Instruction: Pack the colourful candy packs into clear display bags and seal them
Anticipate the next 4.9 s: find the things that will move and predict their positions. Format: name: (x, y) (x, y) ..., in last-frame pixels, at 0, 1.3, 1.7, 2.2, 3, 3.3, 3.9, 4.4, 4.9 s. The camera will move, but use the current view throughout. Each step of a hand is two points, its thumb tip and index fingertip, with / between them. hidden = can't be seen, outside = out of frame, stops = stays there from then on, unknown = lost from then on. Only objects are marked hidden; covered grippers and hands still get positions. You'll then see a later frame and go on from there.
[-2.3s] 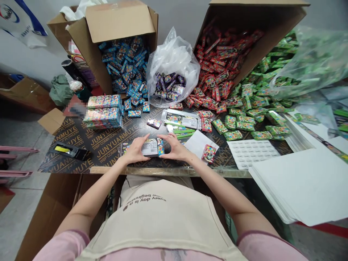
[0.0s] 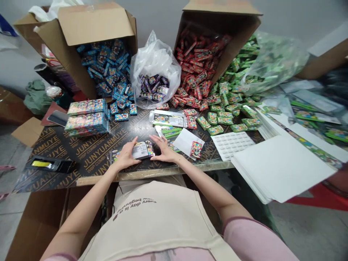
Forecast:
clear display bag with printed card: (132, 152) (127, 156) (127, 156) (133, 152) (137, 151) (138, 149) (138, 150) (130, 155) (136, 151)
red candy pack: (191, 123) (150, 151) (152, 148) (160, 142) (155, 147) hidden hidden hidden hidden
green candy pack: (203, 123) (203, 123) (203, 123) (203, 123) (203, 123) (203, 123) (187, 120) (151, 150) (159, 144)
left hand: (139, 160)/(138, 136) (151, 145)/(150, 147) (149, 143)/(152, 146) (146, 158)/(143, 142) (141, 160)/(139, 137) (144, 156)/(141, 134) (151, 152)/(148, 137) (155, 152)/(152, 155) (143, 160)/(140, 139)
right hand: (150, 158)/(150, 136) (154, 161)/(152, 138) (151, 161)/(157, 131) (157, 151)/(156, 133) (154, 159)/(153, 136) (161, 145)/(161, 132) (189, 127)/(189, 122) (153, 161)/(151, 136) (158, 151)/(157, 136)

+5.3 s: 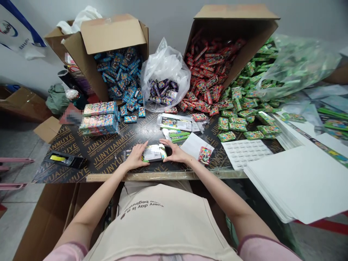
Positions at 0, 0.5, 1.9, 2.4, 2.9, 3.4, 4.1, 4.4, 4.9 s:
clear display bag with printed card: (146, 154) (156, 147) (158, 155) (161, 156) (161, 159) (163, 156) (161, 157) stops
left hand: (148, 163)/(148, 141) (155, 142)/(148, 135) (158, 141)/(155, 139) (155, 147)/(157, 148) (156, 152)/(164, 150) (158, 146)/(163, 145) (158, 147)/(164, 145) (158, 147)/(162, 145) (158, 148)/(157, 149)
right hand: (163, 161)/(159, 140) (164, 128)/(162, 129) (162, 139)/(164, 138) (167, 147)/(164, 146) (201, 136)/(199, 135) (208, 149)/(209, 144) (209, 145)/(207, 146) (210, 140)/(210, 140) (158, 145)/(164, 145)

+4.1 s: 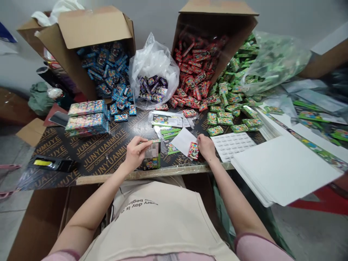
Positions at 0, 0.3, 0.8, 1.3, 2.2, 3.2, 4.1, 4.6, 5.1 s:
clear display bag with printed card: (151, 154) (147, 155) (147, 156) (146, 157) (137, 150) (147, 147) (147, 155) (149, 154) (146, 155)
left hand: (148, 144)/(153, 142) (148, 144)/(152, 142) (147, 145)/(147, 146) (149, 145)/(145, 148) (141, 159)/(148, 147) (146, 140)/(142, 133) (145, 148)/(146, 148) (146, 148)/(148, 148) (145, 147)/(144, 150)
right hand: (199, 140)/(197, 141) (199, 134)/(200, 135) (146, 143)/(153, 142) (144, 144)/(150, 140) (199, 144)/(199, 142) (170, 135)/(173, 128) (156, 145)/(156, 142) (160, 133)/(164, 133) (143, 145)/(150, 145)

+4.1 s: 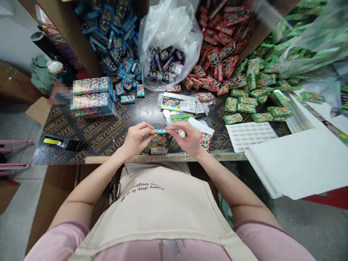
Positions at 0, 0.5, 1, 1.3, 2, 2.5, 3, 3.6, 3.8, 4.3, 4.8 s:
clear display bag with printed card: (159, 141) (162, 141) (158, 142) (158, 143) (147, 130) (149, 132) (140, 124) (86, 99) (89, 97) stops
clear display bag with printed card: (179, 104) (179, 104) (179, 104) (179, 104) (179, 104) (179, 104) (179, 104) (179, 104) (179, 104) (179, 101) (151, 140)
left hand: (156, 133)/(157, 134) (157, 133)/(160, 134) (156, 133)/(155, 135) (160, 134)/(155, 136) (150, 139)/(157, 135) (131, 125)/(129, 117) (121, 124)/(117, 118) (84, 102)/(85, 104) (84, 106)/(90, 109) (139, 127)/(135, 121) (152, 138)/(159, 137)
right hand: (169, 131)/(170, 128) (177, 118)/(180, 118) (155, 130)/(161, 131) (154, 130)/(161, 130) (178, 118)/(167, 119) (164, 132)/(165, 119) (155, 124)/(157, 116) (164, 125)/(163, 122) (175, 115)/(179, 106) (172, 111)/(171, 110) (156, 122)/(156, 115)

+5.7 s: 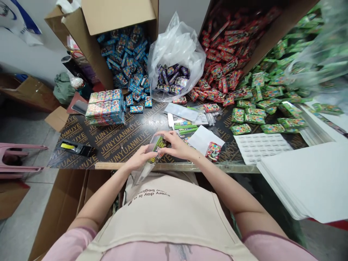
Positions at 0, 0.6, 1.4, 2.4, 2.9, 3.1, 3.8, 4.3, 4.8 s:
clear display bag with printed card: (151, 157) (158, 152) (167, 142) (169, 135) (168, 138) (169, 140) (166, 146) (164, 149) (167, 150)
left hand: (158, 154)/(162, 150) (154, 139)/(148, 149) (163, 141)/(164, 134) (161, 149)/(161, 143) (159, 147)/(158, 144) (161, 147)/(159, 141) (161, 133)/(163, 131) (164, 142)/(163, 140) (160, 148)/(163, 149)
right hand: (156, 150)/(154, 137) (160, 138)/(159, 138) (172, 136)/(170, 132) (168, 149)/(168, 142) (170, 147)/(169, 141) (170, 145)/(170, 140) (179, 130)/(170, 131) (172, 142)/(170, 139) (172, 149)/(169, 145)

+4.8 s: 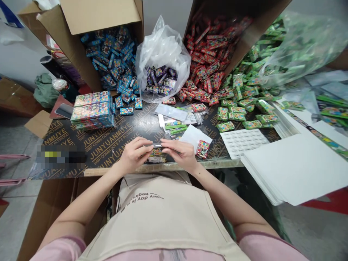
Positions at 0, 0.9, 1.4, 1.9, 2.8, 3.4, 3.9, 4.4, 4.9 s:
clear display bag with printed card: (157, 152) (128, 149) (122, 147) (131, 148) (132, 145) (137, 144) (139, 142) (140, 141) (137, 143)
blue candy pack: (126, 111) (124, 112) (140, 140) (155, 144) (161, 143) (157, 141) hidden hidden hidden
purple candy pack: hidden hidden hidden hidden hidden hidden (170, 80) (169, 81) (141, 117)
left hand: (151, 150)/(154, 150) (109, 143)/(106, 140) (140, 141)/(141, 141) (135, 158)/(139, 139) (138, 155)/(137, 130) (144, 154)/(139, 129) (146, 150)/(146, 130) (147, 151)/(147, 133) (145, 122)/(143, 120)
right hand: (163, 150)/(159, 146) (128, 117)/(125, 108) (142, 149)/(135, 129) (155, 150)/(154, 135) (161, 153)/(161, 137) (158, 150)/(161, 134) (159, 103)/(162, 93) (165, 92)/(167, 77) (141, 129)/(144, 110)

